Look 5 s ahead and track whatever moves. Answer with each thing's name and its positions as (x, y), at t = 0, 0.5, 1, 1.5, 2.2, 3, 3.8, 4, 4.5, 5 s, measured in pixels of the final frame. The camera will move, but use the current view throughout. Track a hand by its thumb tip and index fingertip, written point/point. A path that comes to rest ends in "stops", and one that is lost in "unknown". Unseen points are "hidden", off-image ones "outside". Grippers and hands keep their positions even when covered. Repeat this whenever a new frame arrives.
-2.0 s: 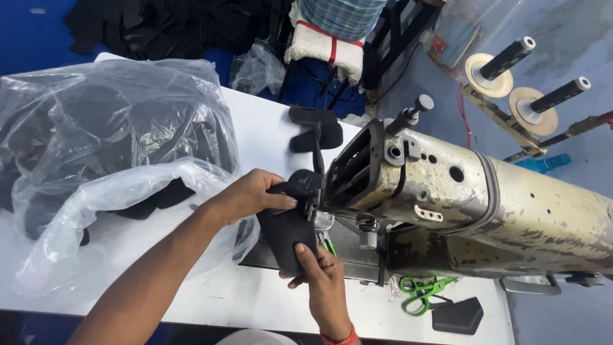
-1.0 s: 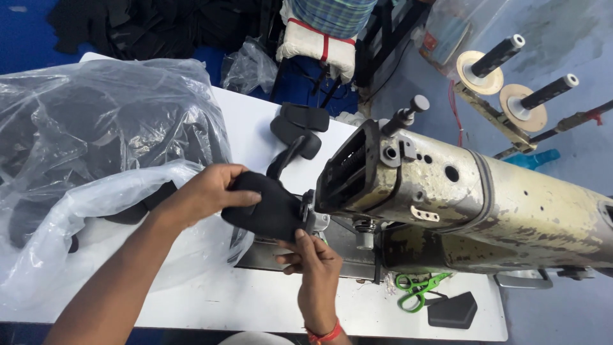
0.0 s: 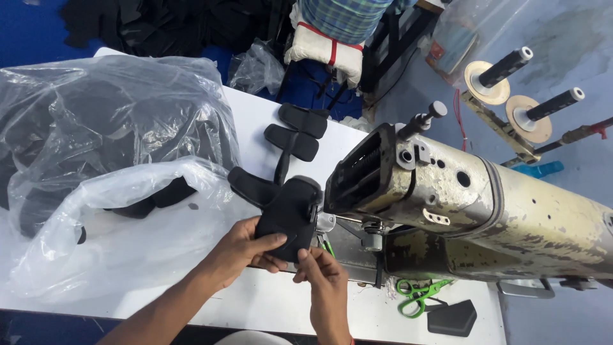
black padded fabric piece: (288, 218) (293, 204) stops
black padded fabric piece: hidden hidden (140, 210) (167, 211) (241, 275) (300, 262) (306, 240) (304, 236) (307, 206) (280, 211)
left hand: (283, 235)/(285, 237) (288, 218)/(285, 213) (156, 208)/(130, 200) (178, 187)/(162, 181) (230, 295)/(235, 279) (296, 250)/(299, 240) (308, 216)/(307, 213) (311, 216)/(310, 209) (321, 189)/(320, 179) (275, 204)/(274, 194)
right hand: (304, 251)/(297, 256) (297, 246)/(288, 254) (291, 277)/(284, 284) (288, 280)/(282, 287) (298, 278)/(277, 272) (317, 280)/(317, 264) (322, 249)/(308, 255) (318, 251)/(306, 262) (304, 235)/(294, 244) (319, 236)/(306, 237)

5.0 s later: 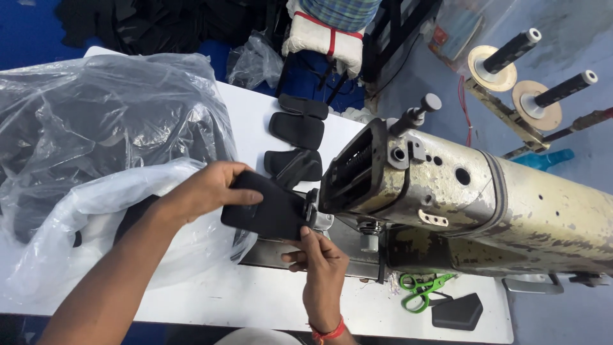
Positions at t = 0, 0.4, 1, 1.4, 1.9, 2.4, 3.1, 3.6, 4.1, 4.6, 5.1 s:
black padded fabric piece: (265, 206) (268, 229) (284, 220) (283, 212) (291, 201) stops
black padded fabric piece: (136, 216) (136, 216) (136, 216) (136, 216) (136, 216) (204, 247) (292, 265) (294, 238) (292, 224) (294, 205) (272, 205)
left hand: (261, 199)/(263, 189) (256, 239)/(262, 227) (279, 240)/(282, 239) (281, 234)/(281, 227) (216, 202)/(206, 191) (206, 243)/(207, 230) (282, 254)/(289, 237) (296, 215)/(298, 211) (302, 202)/(304, 197) (308, 189)/(310, 181) (272, 197)/(276, 183)
right hand: (307, 231)/(295, 232) (303, 232)/(292, 237) (301, 257)/(297, 261) (303, 246)/(294, 261) (292, 266)/(286, 272) (277, 277)/(274, 272) (315, 287)/(313, 274) (315, 245)/(306, 246) (308, 242)/(295, 248) (297, 233)/(284, 242) (307, 232)/(294, 238)

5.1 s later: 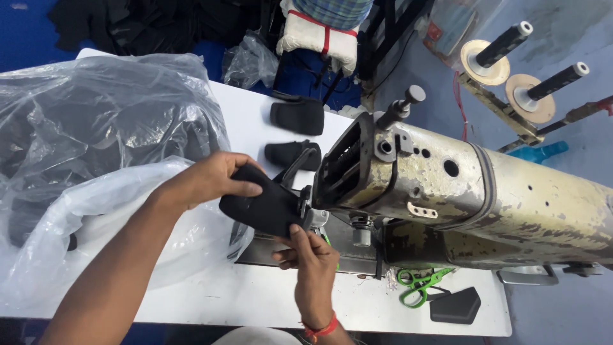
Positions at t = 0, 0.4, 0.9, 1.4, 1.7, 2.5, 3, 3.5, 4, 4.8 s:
black padded fabric piece: (263, 201) (266, 226) (278, 222) (279, 210) (289, 200) stops
black padded fabric piece: hidden hidden hidden hidden hidden hidden hidden (217, 224) (215, 255) (275, 279)
black padded fabric piece: hidden hidden hidden hidden hidden hidden hidden (152, 236) (166, 242) (166, 242)
left hand: (262, 193)/(266, 179) (252, 230)/(258, 215) (272, 236)/(280, 229) (273, 223)/(278, 218) (266, 196)/(265, 193) (159, 164)/(147, 118) (156, 146)/(154, 123) (186, 244)/(197, 207) (195, 277)/(201, 247) (265, 270)/(274, 261)
right hand: (297, 228)/(284, 233) (298, 230)/(287, 233) (296, 251)/(289, 250) (292, 245)/(284, 257) (265, 280)/(264, 283) (298, 278)/(298, 278) (298, 277)/(299, 275) (297, 277)/(298, 275) (283, 283)/(276, 280) (302, 295)/(305, 254)

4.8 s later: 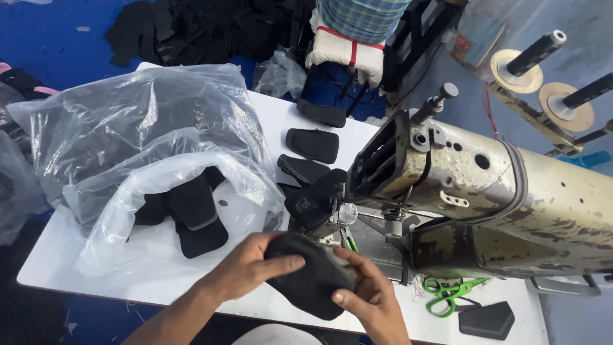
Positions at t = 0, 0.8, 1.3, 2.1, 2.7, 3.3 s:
black padded fabric piece: (308, 275) (314, 267) (316, 249) (312, 227) (316, 199) (296, 207)
left hand: (301, 264)/(308, 257) (315, 251)/(310, 244) (319, 225)/(318, 224) (328, 199)/(324, 197) (335, 178)/(333, 174) (292, 198)/(295, 189)
right hand: (334, 292)/(336, 253) (333, 286)/(330, 270) (336, 256)/(336, 263) (334, 235)/(321, 241) (322, 221)/(309, 225) (333, 222)/(319, 229)

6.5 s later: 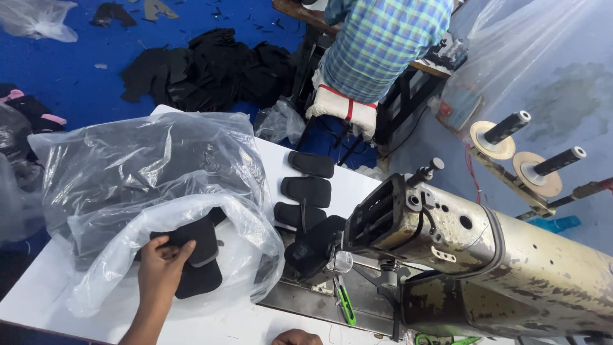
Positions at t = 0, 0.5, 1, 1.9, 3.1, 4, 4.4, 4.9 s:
black padded fabric piece: (192, 241) (251, 293) (275, 311) (319, 273) (318, 236) (298, 260) (311, 266) (312, 247)
left hand: (193, 245)/(167, 242) (243, 317)/(244, 301) (266, 312)/(270, 285) (317, 255)/(317, 251) (327, 223)/(329, 215) (287, 266)/(290, 250) (306, 284)/(307, 281) (306, 260)/(308, 260)

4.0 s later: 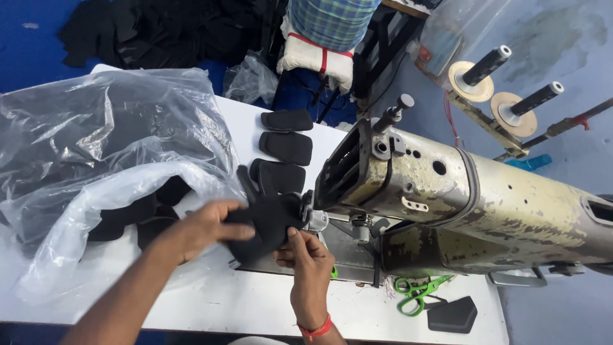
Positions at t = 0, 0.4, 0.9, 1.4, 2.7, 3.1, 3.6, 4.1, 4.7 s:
black padded fabric piece: (262, 230) (276, 235) (275, 215) (284, 204) (285, 206) (285, 206) hidden hidden hidden
black padded fabric piece: (156, 233) (156, 233) (156, 233) (156, 233) (263, 268) (284, 256) (286, 231) (284, 219) (271, 197)
left hand: (251, 236)/(256, 221) (271, 253)/(276, 250) (271, 229)/(275, 229) (272, 196)/(264, 190) (255, 261)/(266, 243) (279, 240)/(285, 232) (288, 213)/(290, 213) (291, 202)/(297, 194) (269, 191)/(274, 182)
right hand: (295, 232)/(286, 238) (295, 251)/(290, 250) (292, 243)/(285, 253) (268, 255)/(261, 263) (290, 289)/(292, 263) (305, 270)/(299, 278) (304, 248)/(293, 256) (289, 242)/(280, 249) (289, 232)/(279, 240)

